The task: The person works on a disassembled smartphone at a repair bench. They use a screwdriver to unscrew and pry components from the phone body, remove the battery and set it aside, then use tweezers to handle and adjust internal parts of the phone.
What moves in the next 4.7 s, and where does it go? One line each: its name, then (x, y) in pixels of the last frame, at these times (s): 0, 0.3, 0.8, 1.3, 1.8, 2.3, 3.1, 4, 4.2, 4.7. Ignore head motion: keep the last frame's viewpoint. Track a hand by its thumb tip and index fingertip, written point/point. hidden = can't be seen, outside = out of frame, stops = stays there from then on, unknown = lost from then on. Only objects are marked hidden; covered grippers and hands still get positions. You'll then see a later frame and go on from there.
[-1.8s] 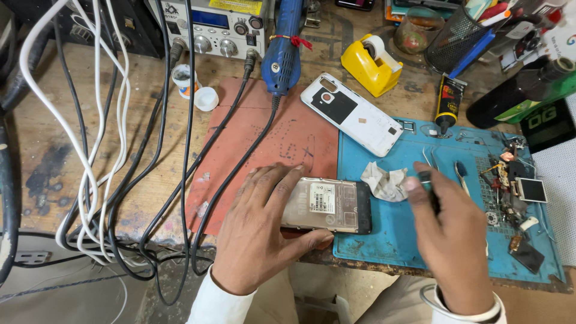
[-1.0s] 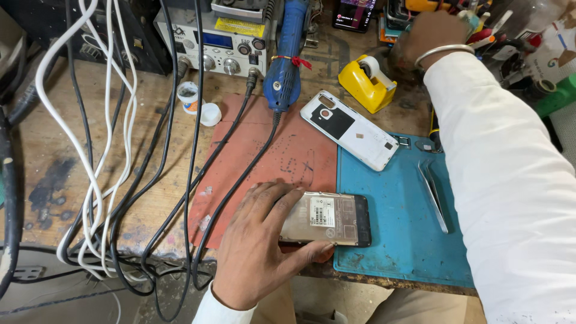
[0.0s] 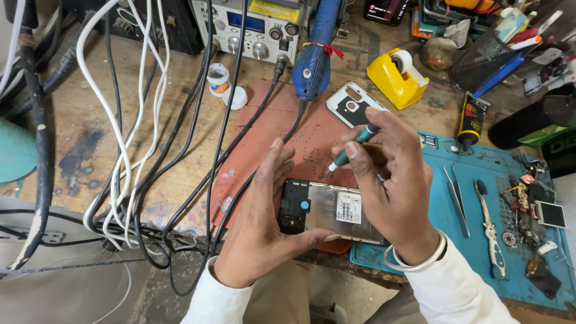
green precision screwdriver: (351, 149) (341, 154) (334, 159) (321, 170) (321, 163) (321, 160) (321, 163) (318, 164) (316, 163) (323, 161)
left hand: (329, 239)/(276, 139) (330, 241)/(261, 138) (332, 239)/(266, 138) (308, 209)/(264, 138) (312, 214)/(286, 146) (303, 195)/(307, 167) (298, 194)/(307, 178) (300, 191)/(306, 177) (307, 185)/(298, 180) (310, 208)/(303, 164)
right hand: (350, 150)/(372, 112) (337, 160)/(363, 129) (334, 168)/(355, 138) (309, 183)/(328, 154) (311, 179)/(330, 144) (312, 183)/(333, 141) (299, 187)/(338, 137) (306, 182)/(337, 137) (296, 192)/(333, 144) (313, 178)/(334, 134)

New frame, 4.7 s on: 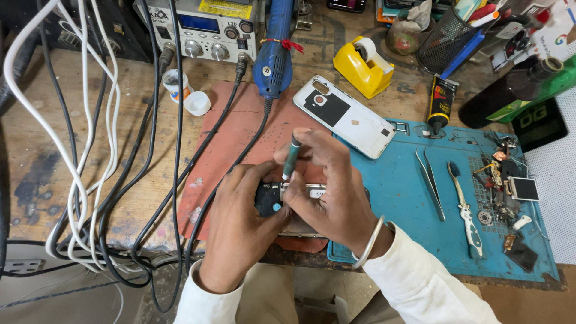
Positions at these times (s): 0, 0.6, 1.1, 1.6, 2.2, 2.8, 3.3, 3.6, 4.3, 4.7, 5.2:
green precision screwdriver: (291, 160) (312, 144) (347, 124) (360, 149) (368, 181) (451, 209) (428, 253) (407, 230) (355, 269) (350, 226) (322, 207)
white phone back cover: (345, 116) (345, 116) (339, 111) (327, 139) (333, 141) stops
metal tweezers: (431, 185) (431, 185) (431, 185) (431, 185) (431, 185) (425, 177) (360, 223) (344, 222) (339, 250) (342, 203) (315, 187)
left hand: (287, 208)/(275, 164) (292, 205)/(279, 168) (301, 207)/(280, 172) (285, 189)/(270, 161) (284, 198)/(280, 187) (290, 200)/(279, 183) (299, 233)/(302, 202) (294, 235)/(291, 218) (281, 225)/(278, 221) (204, 194)/(222, 204) (209, 190)/(230, 196)
right hand: (284, 178)/(297, 132) (305, 166)/(335, 107) (345, 142)/(358, 92) (350, 168)/(364, 117) (343, 191)/(359, 174) (436, 208)/(458, 208) (390, 232)/(392, 224) (357, 223)/(355, 213) (307, 246)/(317, 228) (321, 208)/(330, 197) (306, 194)/(312, 181)

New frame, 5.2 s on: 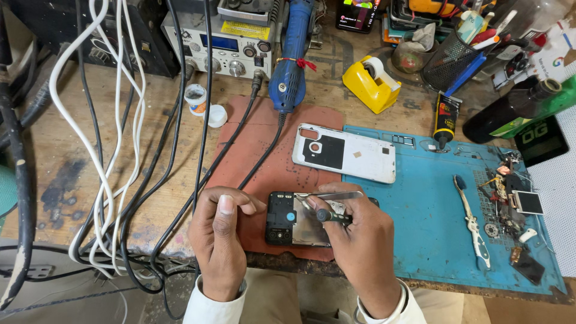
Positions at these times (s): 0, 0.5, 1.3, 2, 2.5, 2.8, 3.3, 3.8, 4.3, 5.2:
green precision screwdriver: (333, 217) (330, 216) (404, 159) (428, 219) (426, 238) (418, 232) (401, 225) (329, 206) (332, 214) (309, 231)
metal tweezers: (331, 196) (329, 196) (400, 145) (433, 200) (428, 210) stops
left hand: (225, 199)/(244, 205) (242, 193)/(257, 197) (253, 191)/(263, 197) (253, 191)/(263, 199) (251, 191)/(262, 197) (253, 192)/(261, 198) (253, 192)/(261, 200) (180, 211)/(196, 167) (152, 277)/(226, 233) (181, 241)/(245, 215)
right hand: (317, 204)/(323, 191) (315, 203)/(324, 191) (381, 148)/(398, 143) (390, 230)/(437, 192) (402, 248)/(414, 214) (395, 228)/(396, 230) (394, 237)/(387, 218) (324, 219)/(360, 184) (326, 229)/(362, 189) (302, 245)/(320, 215)

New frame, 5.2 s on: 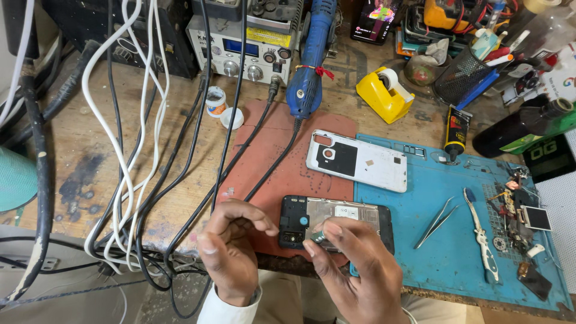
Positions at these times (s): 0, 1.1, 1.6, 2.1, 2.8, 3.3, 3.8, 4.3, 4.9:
green precision screwdriver: (321, 236) (323, 232) (323, 229) (327, 225) (335, 228) (327, 232) (322, 240) (328, 230) (343, 223)
left hand: (197, 240)/(256, 217) (256, 214)/(281, 206) (255, 209)/(279, 206) (256, 210)/(279, 206) (250, 214)/(276, 206) (297, 253)/(299, 228) (294, 257)/(295, 239) (303, 265)/(301, 208) (309, 270)/(298, 194)
right hand: (313, 249)/(335, 220) (315, 245)/(343, 218) (313, 239)/(340, 207) (319, 242)/(346, 208) (327, 242)/(355, 210) (317, 250)/(352, 213) (298, 253)/(335, 217) (313, 243)/(351, 208) (328, 243)/(373, 201)

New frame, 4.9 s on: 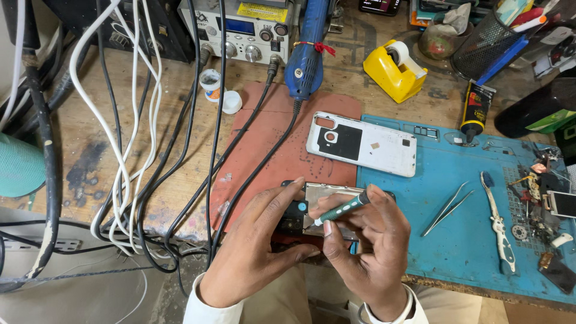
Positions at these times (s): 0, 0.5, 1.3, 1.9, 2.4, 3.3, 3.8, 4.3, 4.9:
green precision screwdriver: (342, 209) (343, 210) (470, 127) (397, 215) (382, 222) (360, 234) (357, 231) (360, 228) (364, 226)
left hand: (310, 256)/(298, 179) (312, 256)/(298, 179) (314, 249)/(300, 184) (315, 251)/(297, 178) (315, 251)/(298, 180) (313, 247)/(300, 181) (313, 241)/(304, 186) stops
right hand: (328, 230)/(372, 186) (331, 229)/(378, 185) (442, 137)/(523, 118) (381, 224)/(451, 193) (368, 232)/(422, 197) (349, 251)/(384, 223) (351, 250)/(377, 215) (348, 242)/(387, 210) (355, 235)/(390, 208)

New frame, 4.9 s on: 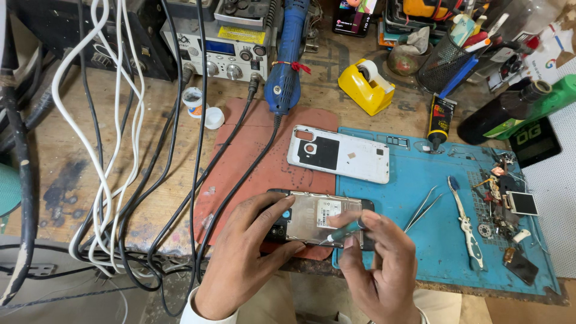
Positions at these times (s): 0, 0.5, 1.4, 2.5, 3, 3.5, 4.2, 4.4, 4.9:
green precision screwdriver: (344, 231) (343, 229) (353, 224) (385, 103) (371, 143) (335, 161) (320, 171) (324, 167) (323, 165)
right hand: (337, 241)/(367, 212) (331, 245)/(366, 210) (342, 240)/(378, 200) (377, 111)/(384, 88) (361, 162)/(408, 117) (330, 177)/(357, 133) (317, 189)/(335, 146) (315, 183)/(340, 145) (318, 181)/(334, 138)

